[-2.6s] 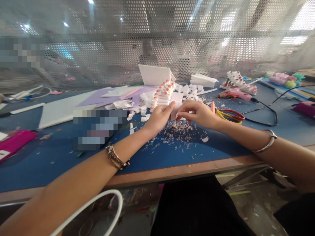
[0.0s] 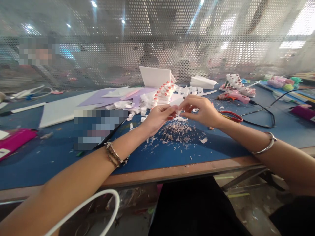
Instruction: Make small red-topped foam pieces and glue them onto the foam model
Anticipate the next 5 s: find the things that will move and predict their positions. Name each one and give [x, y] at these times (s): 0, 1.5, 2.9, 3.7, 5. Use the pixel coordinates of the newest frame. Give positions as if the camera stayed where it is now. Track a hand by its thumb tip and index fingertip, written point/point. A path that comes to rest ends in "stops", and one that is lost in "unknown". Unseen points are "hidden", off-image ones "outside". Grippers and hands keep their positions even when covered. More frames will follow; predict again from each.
left hand: [179, 107]/[176, 114] [180, 113]/[181, 110] [181, 112]/[178, 118] [178, 108]/[176, 117] [178, 108]/[180, 115]

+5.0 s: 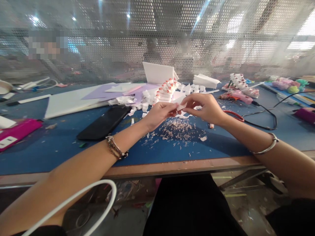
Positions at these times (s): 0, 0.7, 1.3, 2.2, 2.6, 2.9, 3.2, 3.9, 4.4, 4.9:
small white foam sheet strip: [181, 107] [180, 105] [180, 106] [180, 106] [180, 103] [179, 100] [179, 100] [180, 99] [181, 102] [183, 103]
left hand: [179, 105]/[181, 112] [178, 107]/[178, 116] [179, 104]/[177, 117] [180, 107]/[175, 121] [182, 109]/[177, 120] [181, 104]/[177, 117] [180, 103]/[178, 116] [182, 104]/[182, 112] [180, 103]/[179, 113] [180, 102]/[177, 104]
right hand: [184, 110]/[182, 107] [183, 108]/[185, 108] [185, 109]/[182, 108] [184, 105]/[186, 108] [184, 106]/[185, 108] [187, 101]/[185, 101] [185, 104]/[184, 101] [186, 102]/[187, 101] [187, 105]/[183, 106] [186, 104]/[184, 105]

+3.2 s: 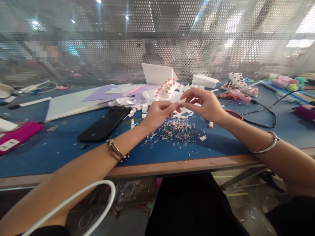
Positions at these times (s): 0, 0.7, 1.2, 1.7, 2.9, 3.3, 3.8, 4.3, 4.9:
small white foam sheet strip: [178, 100] [179, 99] [179, 102] [182, 103] [183, 110] [185, 110] [184, 109] [184, 108] [192, 114]
left hand: [178, 103]/[177, 116] [181, 104]/[181, 112] [179, 103]/[178, 113] [178, 102]/[175, 104] [179, 104]/[180, 104] [179, 105]/[181, 104] [181, 107]/[181, 108] [182, 107]/[182, 108] [180, 104]/[180, 101]
right hand: [184, 104]/[183, 101] [185, 102]/[185, 101] [185, 105]/[182, 106] [185, 103]/[183, 105] [184, 107]/[179, 102] [185, 106]/[179, 104] [184, 106]/[179, 107] [184, 106]/[183, 106] [183, 100]/[184, 102]

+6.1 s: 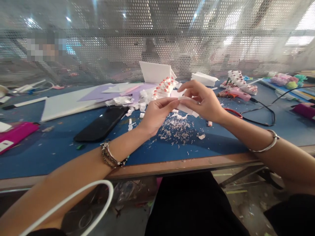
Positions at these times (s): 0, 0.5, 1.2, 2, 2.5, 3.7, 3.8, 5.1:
right hand: [182, 101]/[179, 95] [185, 104]/[179, 103] [183, 101]/[184, 102] [182, 97]/[181, 99] [183, 98]/[182, 100] [185, 103]/[178, 102] [185, 104]/[180, 104] [183, 98]/[182, 99]

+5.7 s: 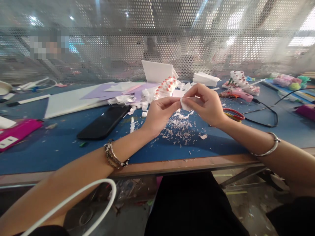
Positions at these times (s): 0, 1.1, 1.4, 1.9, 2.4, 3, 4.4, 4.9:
small white foam sheet strip: [186, 105] [187, 106] [191, 109] [192, 110] [187, 107] [184, 108] [191, 110] [189, 109]
left hand: [182, 102]/[185, 102] [182, 102]/[183, 106] [181, 103]/[182, 104] [182, 105]/[184, 107] [181, 104]/[183, 107] [183, 105]/[184, 109] [180, 102]/[180, 98] [183, 102]/[185, 100]
right hand: [185, 100]/[186, 101] [188, 103]/[183, 104] [190, 102]/[180, 103] [187, 107]/[180, 105] [187, 105]/[182, 104] [186, 106]/[185, 107] [184, 99]/[184, 100] [186, 100]/[187, 99]

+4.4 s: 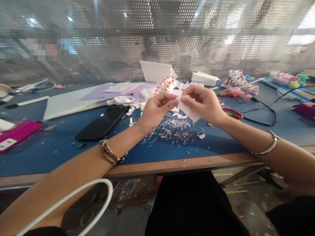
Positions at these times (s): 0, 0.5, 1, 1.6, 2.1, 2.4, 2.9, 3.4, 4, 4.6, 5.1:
small white foam sheet strip: [188, 109] [187, 108] [187, 111] [184, 106] [189, 107] [189, 107] [187, 109] [188, 110] [183, 105] [184, 105] [187, 104]
left hand: [178, 102]/[177, 98] [180, 102]/[183, 100] [178, 100]/[179, 101] [180, 102]/[181, 104] [182, 105]/[183, 102] [179, 103]/[181, 99] [177, 101]/[179, 100] [178, 101]/[179, 106] [179, 100]/[180, 106] [179, 103]/[182, 103] [180, 103]/[183, 100]
right hand: [182, 99]/[181, 100] [183, 100]/[184, 99] [183, 103]/[178, 99] [185, 103]/[183, 104] [183, 101]/[186, 102] [183, 100]/[185, 101] [182, 100]/[184, 100] [182, 103]/[183, 97] [185, 104]/[180, 104] [184, 101]/[185, 102] [185, 100]/[185, 101]

